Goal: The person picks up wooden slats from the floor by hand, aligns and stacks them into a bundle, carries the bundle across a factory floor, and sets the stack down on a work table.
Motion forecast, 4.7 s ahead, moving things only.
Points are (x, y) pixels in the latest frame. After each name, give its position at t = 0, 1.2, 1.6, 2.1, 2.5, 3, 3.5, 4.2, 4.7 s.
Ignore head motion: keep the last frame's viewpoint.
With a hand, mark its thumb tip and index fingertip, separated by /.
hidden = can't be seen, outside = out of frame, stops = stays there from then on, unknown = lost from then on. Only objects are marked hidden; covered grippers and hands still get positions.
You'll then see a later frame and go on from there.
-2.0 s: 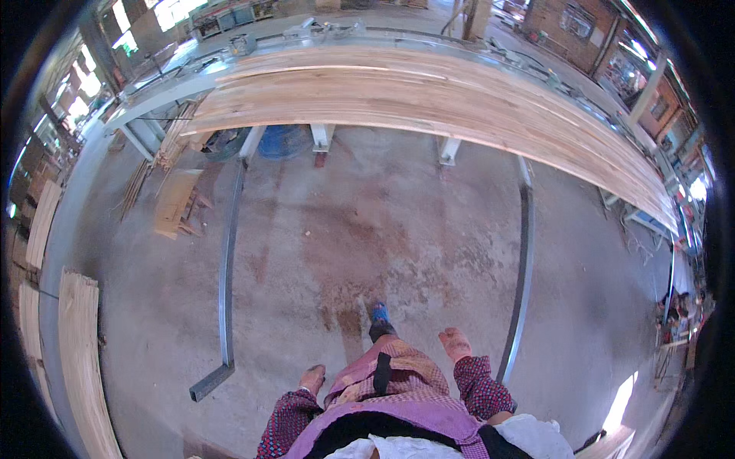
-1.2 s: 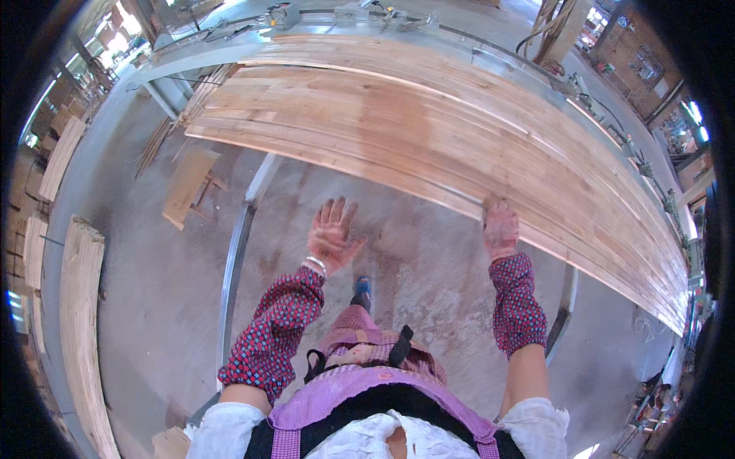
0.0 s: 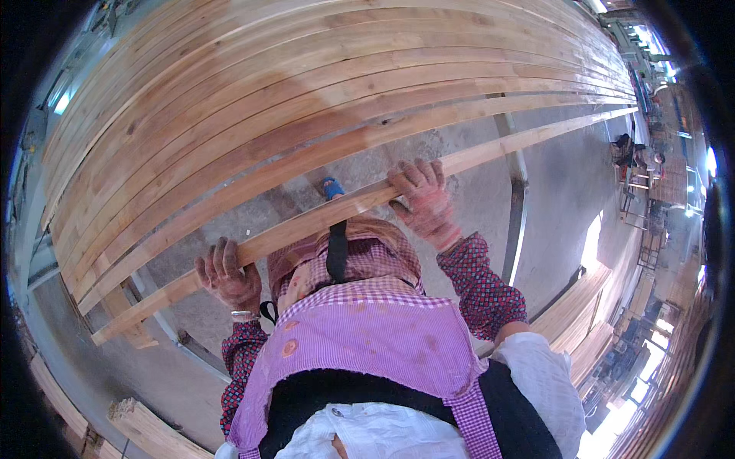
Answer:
long finger-jointed wooden slat: (339, 210) (399, 176) (403, 175) (403, 173) (420, 172) (404, 185) (424, 214) (454, 197) (446, 199)
left hand: (241, 259)/(232, 241) (262, 230)/(248, 207) (267, 238)/(252, 209) (273, 242)/(258, 213) (279, 243)/(266, 220) (280, 243)/(267, 218) (268, 289)/(263, 258) (236, 272)/(224, 257) (214, 257)/(208, 246)
right hand: (394, 206)/(392, 175) (433, 157)/(421, 154) (446, 157)/(426, 151) (432, 165)/(415, 162) (414, 175)/(412, 171) (442, 172)/(438, 165) (508, 168)/(496, 168) (480, 185)/(464, 183) (492, 183)/(477, 182)

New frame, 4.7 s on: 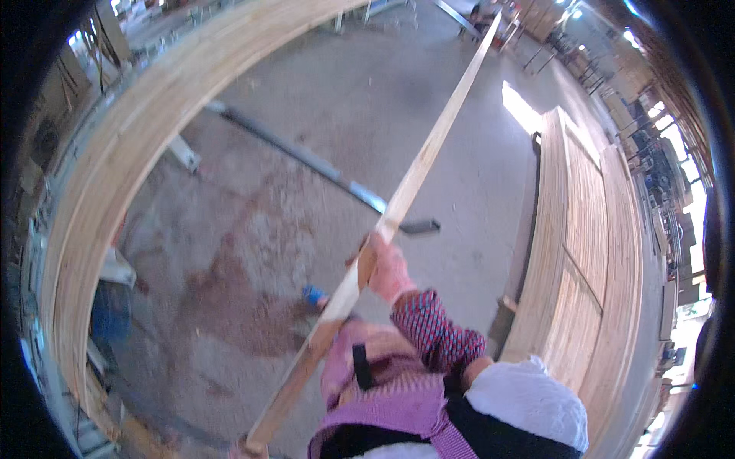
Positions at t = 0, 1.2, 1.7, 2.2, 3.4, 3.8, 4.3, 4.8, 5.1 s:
long finger-jointed wooden slat: (358, 275) (364, 295) (365, 276) (355, 286) (323, 273) (313, 270) (303, 260) (294, 257) (271, 275)
left hand: (257, 442)/(246, 438) (295, 406)/(282, 394) (320, 368)/(303, 348) (280, 401)/(294, 392) (243, 360)/(251, 346) (231, 343)/(236, 327) (229, 343)/(235, 331) (223, 342)/(229, 334) (207, 367)/(210, 354)
right hand: (375, 234)/(365, 244) (407, 219)/(400, 222) (382, 237)/(377, 242) (353, 257)/(353, 258) (315, 244)/(312, 229) (314, 226)/(309, 210) (337, 226)/(317, 219) (322, 230)/(306, 223) (304, 241)/(287, 230)

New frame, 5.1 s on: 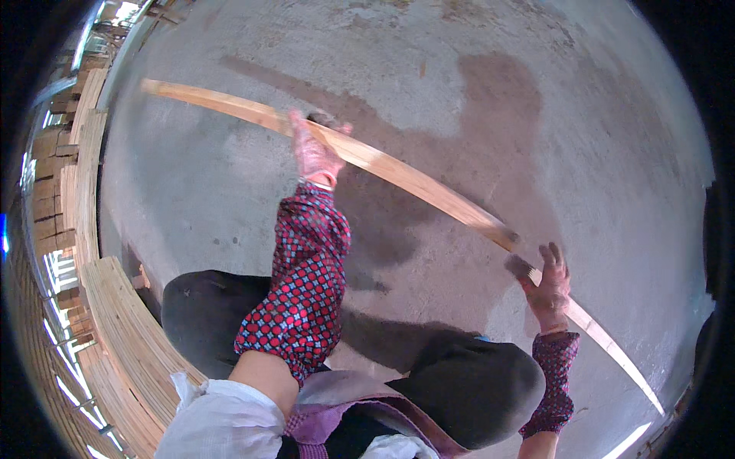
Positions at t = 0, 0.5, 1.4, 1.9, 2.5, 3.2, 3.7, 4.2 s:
long finger-jointed wooden slat: (459, 210) (470, 223) (459, 244) (590, 335) (587, 336) (568, 303) (530, 273) (561, 284)
bundle of short wooden slats: hidden hidden hidden (311, 82) (408, 132) (393, 129) stops
short wooden slat: hidden hidden hidden (460, 279) (504, 341) stops
left hand: (289, 113)/(315, 117) (333, 151)/(312, 153) (337, 125)/(314, 129) (350, 102)/(335, 109) (439, 172)/(405, 155) (375, 154)/(395, 163) (373, 125)/(388, 138) (369, 169)/(378, 164)
right hand: (523, 271)/(542, 243) (506, 259)/(516, 244) (519, 293)/(523, 289) (489, 352)/(495, 350) (558, 324)/(572, 307) (536, 269)/(575, 246) (526, 294)/(545, 273) (466, 219)/(470, 213)

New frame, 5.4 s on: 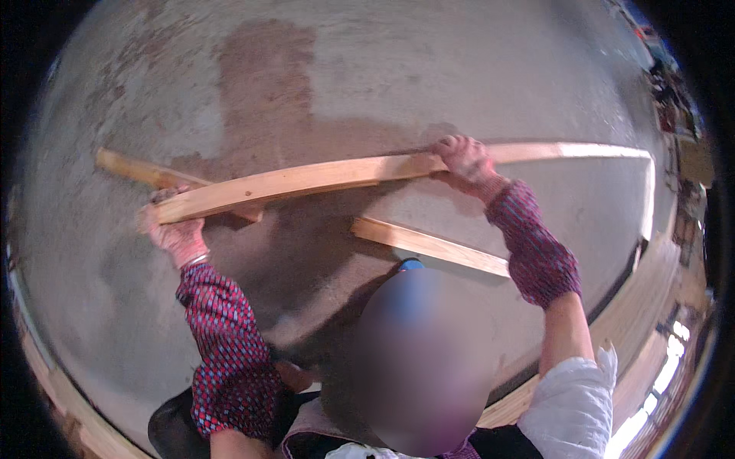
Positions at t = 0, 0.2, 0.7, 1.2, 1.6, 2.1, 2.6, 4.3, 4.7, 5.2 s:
long finger-jointed wooden slat: (390, 168) (386, 185) (383, 190) (534, 157) (534, 157) (534, 157) (521, 152) (456, 189) (506, 195) (480, 198)
bundle of short wooden slats: (172, 180) (172, 180) (172, 180) (177, 181) (179, 171) (190, 223) (183, 234) stops
left hand: (150, 209)/(161, 195) (161, 251)/(170, 235) (107, 216)/(116, 204) (144, 203)/(157, 198) (177, 190)/(182, 190) (187, 199)/(176, 209) (305, 194)/(318, 187) (147, 217)/(143, 206) (85, 253)/(99, 227) (188, 209)/(196, 188)
right hand: (440, 180)/(439, 150) (430, 195)/(427, 158) (370, 200)/(363, 142) (213, 212)/(212, 181) (205, 202)/(207, 181) (366, 196)/(373, 150) (391, 154)/(398, 143) (459, 210)/(461, 168) (431, 119)/(448, 105) (235, 208)/(234, 182)

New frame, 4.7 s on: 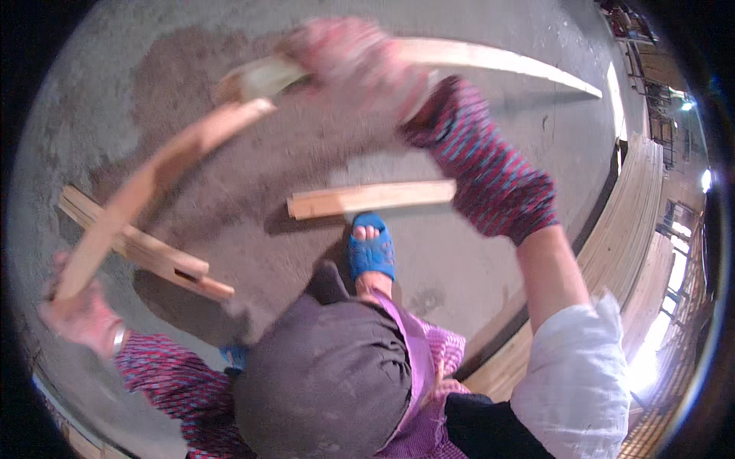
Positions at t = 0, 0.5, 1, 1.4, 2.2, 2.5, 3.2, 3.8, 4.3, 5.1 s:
long finger-jointed wooden slat: (413, 50) (396, 86) (381, 85) (484, 105) (459, 97) (388, 109) (423, 101) (210, 166) (139, 195) (168, 124)
left hand: (45, 304)/(48, 273) (110, 220)/(116, 196) (56, 281)/(54, 215) (82, 243)/(88, 226) (88, 246)/(92, 194) (90, 247)/(97, 203) (117, 212)/(125, 193) (84, 223)/(91, 208) (93, 192)/(109, 175) (218, 123)/(202, 113)
right hand: (324, 26)/(342, 5) (138, 201)/(130, 175) (346, 89)/(352, 57) (376, 128)/(371, 97) (81, 239)/(65, 181) (433, 96)/(445, 64) (411, 123)/(402, 92) (196, 123)/(200, 96) (188, 186)/(159, 145) (235, 115)/(231, 87)

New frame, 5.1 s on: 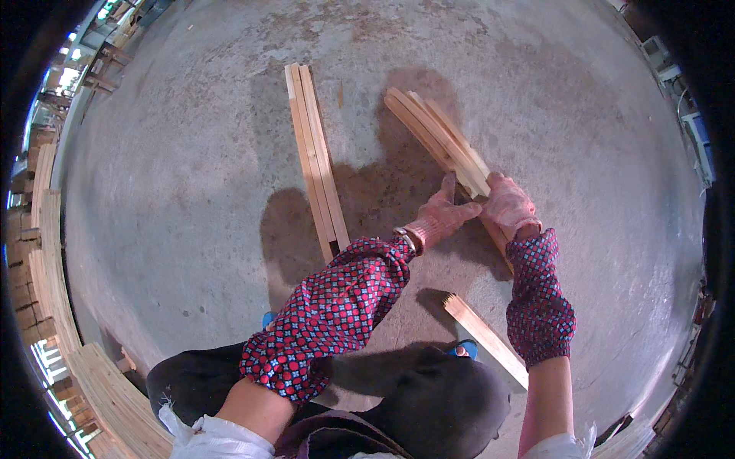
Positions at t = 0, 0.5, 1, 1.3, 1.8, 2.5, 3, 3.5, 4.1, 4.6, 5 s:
long finger-jointed wooden slat: (473, 172) (488, 179) (500, 184) (486, 172) (463, 160) hidden hidden hidden hidden hidden hidden
bundle of short wooden slats: (315, 161) (315, 161) (315, 161) (315, 161) (317, 171) (347, 181) (350, 191) (383, 179) (532, 254) (532, 235) (609, 298)
short wooden slat: (491, 342) (491, 342) (491, 342) (491, 342) (491, 342) (491, 342) (488, 339) (492, 335) (519, 347) (536, 451) outside
left hand: (478, 202)/(464, 177) (493, 199)/(482, 198) (493, 199)/(489, 206) (502, 192)/(507, 204) (347, 166)/(308, 148) (368, 148)/(315, 139) (371, 155)/(337, 145) (406, 110)/(399, 120) (551, 177)/(518, 203) (545, 172)/(508, 190) (616, 202)/(569, 246)
right hand: (481, 205)/(492, 186) (484, 199)/(502, 184) (496, 196)/(506, 164) (492, 188)/(511, 157) (472, 197)/(483, 164) (395, 245)/(408, 217) (493, 363)/(511, 344) (495, 351)/(506, 343) (502, 367)/(501, 368) (547, 458)/(545, 449) outside

